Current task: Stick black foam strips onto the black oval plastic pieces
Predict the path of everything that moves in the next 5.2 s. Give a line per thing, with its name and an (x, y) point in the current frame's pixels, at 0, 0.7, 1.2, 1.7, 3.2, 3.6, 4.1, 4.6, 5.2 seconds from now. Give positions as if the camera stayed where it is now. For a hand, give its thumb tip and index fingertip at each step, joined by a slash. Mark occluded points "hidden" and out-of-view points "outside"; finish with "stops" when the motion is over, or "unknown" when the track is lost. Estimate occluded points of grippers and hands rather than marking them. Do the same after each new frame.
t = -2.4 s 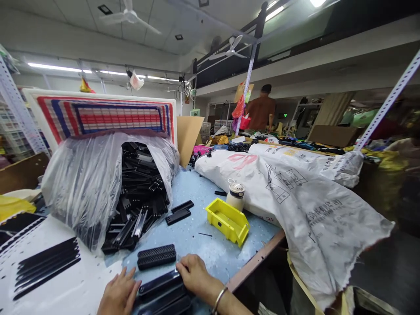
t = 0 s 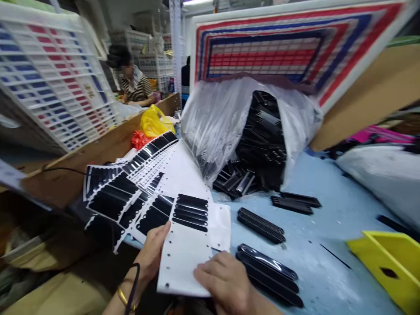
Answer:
white backing sheet with black strips: (187, 245) (207, 195) (206, 234) (202, 235) (176, 230) (181, 233) (184, 210) (181, 209) (181, 209)
black foam strip: hidden hidden hidden (198, 225) (275, 221) (284, 241) (286, 240) (283, 242) (272, 236)
left hand: (176, 225)/(181, 233) (186, 187)/(183, 184) (192, 226)/(187, 218) (189, 227)/(187, 226) (165, 199)/(166, 187) (194, 216)/(199, 209) (205, 193)/(208, 191) (260, 226)/(252, 232) (265, 228)/(256, 233)
right hand: (202, 288)/(192, 281) (210, 280)/(205, 288) (197, 244)/(197, 224) (200, 233)/(195, 222) (298, 242)/(283, 230) (306, 255)/(291, 242) (313, 261)/(301, 252) (321, 258)/(310, 246) (290, 244)/(283, 246)

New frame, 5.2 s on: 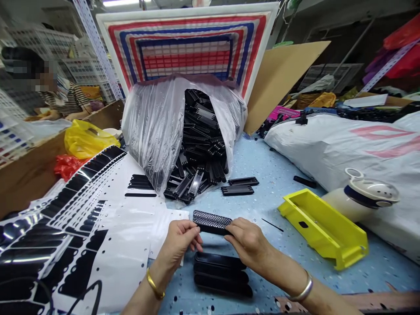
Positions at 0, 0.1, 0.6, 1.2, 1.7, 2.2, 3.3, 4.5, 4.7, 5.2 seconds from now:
black oval plastic piece: (212, 223) (212, 223) (212, 223) (213, 234) (210, 241) stops
black foam strip: (214, 230) (214, 224) (232, 226) (219, 225) (210, 238) stops
left hand: (204, 226)/(201, 233) (200, 225)/(198, 227) (221, 300)/(213, 274) (197, 235)/(197, 235) (197, 244)/(201, 237) (196, 244)/(200, 238) (196, 244)/(199, 238) (197, 243)/(199, 237) (197, 243)/(199, 237) (197, 239)/(199, 238)
right hand: (229, 231)/(225, 235) (235, 227)/(231, 231) (238, 232)/(234, 232) (236, 232)/(231, 233) (226, 238)/(225, 245) (225, 239)/(224, 247) (224, 239)/(225, 248) (224, 239)/(223, 246) (224, 239)/(225, 248) (226, 239)/(226, 250)

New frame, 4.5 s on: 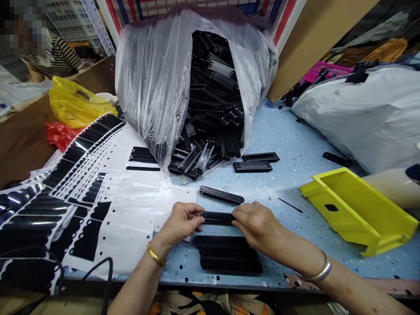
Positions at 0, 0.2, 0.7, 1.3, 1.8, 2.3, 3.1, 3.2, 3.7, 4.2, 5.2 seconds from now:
black oval plastic piece: (218, 219) (218, 219) (217, 219) (218, 220) (218, 221) (219, 222) (220, 223) (221, 223) (220, 222) (226, 223) (215, 216)
black foam strip: (218, 217) (218, 217) (217, 217) (218, 219) (218, 220) (219, 220) (220, 221) (221, 221) (220, 221) (227, 221) (232, 222)
thin black pick tool: (290, 205) (290, 205) (290, 205) (290, 205) (290, 205) (290, 205) (290, 205) (290, 205) (290, 205) (290, 205) (265, 231)
left hand: (204, 219)/(207, 214) (205, 220)/(207, 214) (206, 216)/(207, 215) (208, 211)/(206, 216) (211, 215)/(208, 218) (209, 216)/(208, 218) (211, 217)/(208, 217) (211, 217)/(208, 218) (212, 217)/(208, 218) (209, 215)/(209, 213) (233, 226)/(233, 226)
right hand: (236, 217)/(233, 224) (235, 218)/(235, 226) (237, 218)/(237, 228) (238, 220)/(239, 232) (237, 221)/(238, 231) (233, 222)/(231, 224) unknown

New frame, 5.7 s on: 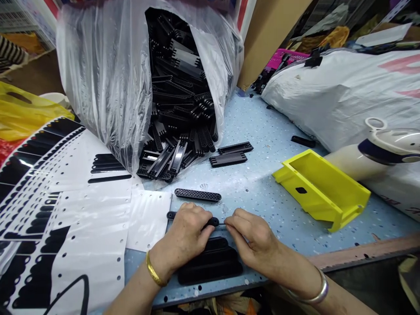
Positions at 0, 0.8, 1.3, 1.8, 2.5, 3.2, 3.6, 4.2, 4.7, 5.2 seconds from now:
black foam strip: (212, 221) (212, 223) (210, 225) (207, 221) (208, 220) (199, 219) stops
thin black pick tool: (226, 225) (228, 222) (229, 221) (272, 188) stops
left hand: (211, 227)/(213, 226) (209, 228)/(211, 228) (211, 229)/(218, 226) (210, 225)/(217, 222) (208, 224)/(215, 213) (179, 219)/(189, 222) stops
right hand: (231, 225)/(225, 236) (224, 222)/(224, 232) (222, 222)/(222, 231) (277, 191)/(270, 184) (216, 219)/(219, 225) (216, 217)/(220, 224) (216, 217)/(221, 226) (217, 217)/(222, 226) (216, 216)/(221, 223) (217, 211)/(222, 218)

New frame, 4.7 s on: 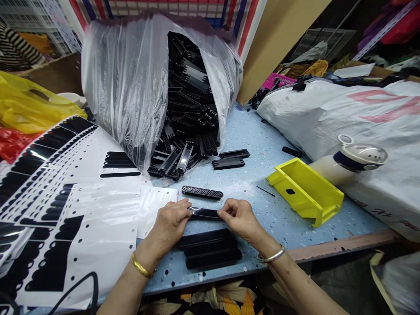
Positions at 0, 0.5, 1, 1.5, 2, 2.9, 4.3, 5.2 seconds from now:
black oval plastic piece: (202, 214) (200, 215) (203, 214) (207, 215) (203, 215) (205, 214) (203, 228) (198, 227)
white backing sheet with black strips: (109, 216) (109, 216) (109, 216) (109, 216) (109, 216) (109, 216) (109, 216) (116, 223)
black foam strip: (203, 213) (202, 213) (204, 212) (208, 213) (210, 213) (214, 212) (203, 227) (198, 226)
left hand: (187, 212)/(195, 215) (186, 212)/(194, 215) (188, 214)/(196, 218) (192, 218)/(198, 222) (208, 225)/(222, 224) (208, 228)/(221, 230) (173, 240)/(180, 231) (88, 246)/(86, 245)
right hand: (219, 211)/(223, 217) (220, 206)/(224, 213) (216, 206)/(220, 217) (218, 205)/(220, 213) (217, 205)/(223, 216) (220, 201)/(223, 215) (221, 220)/(217, 219) (184, 224)/(188, 225)

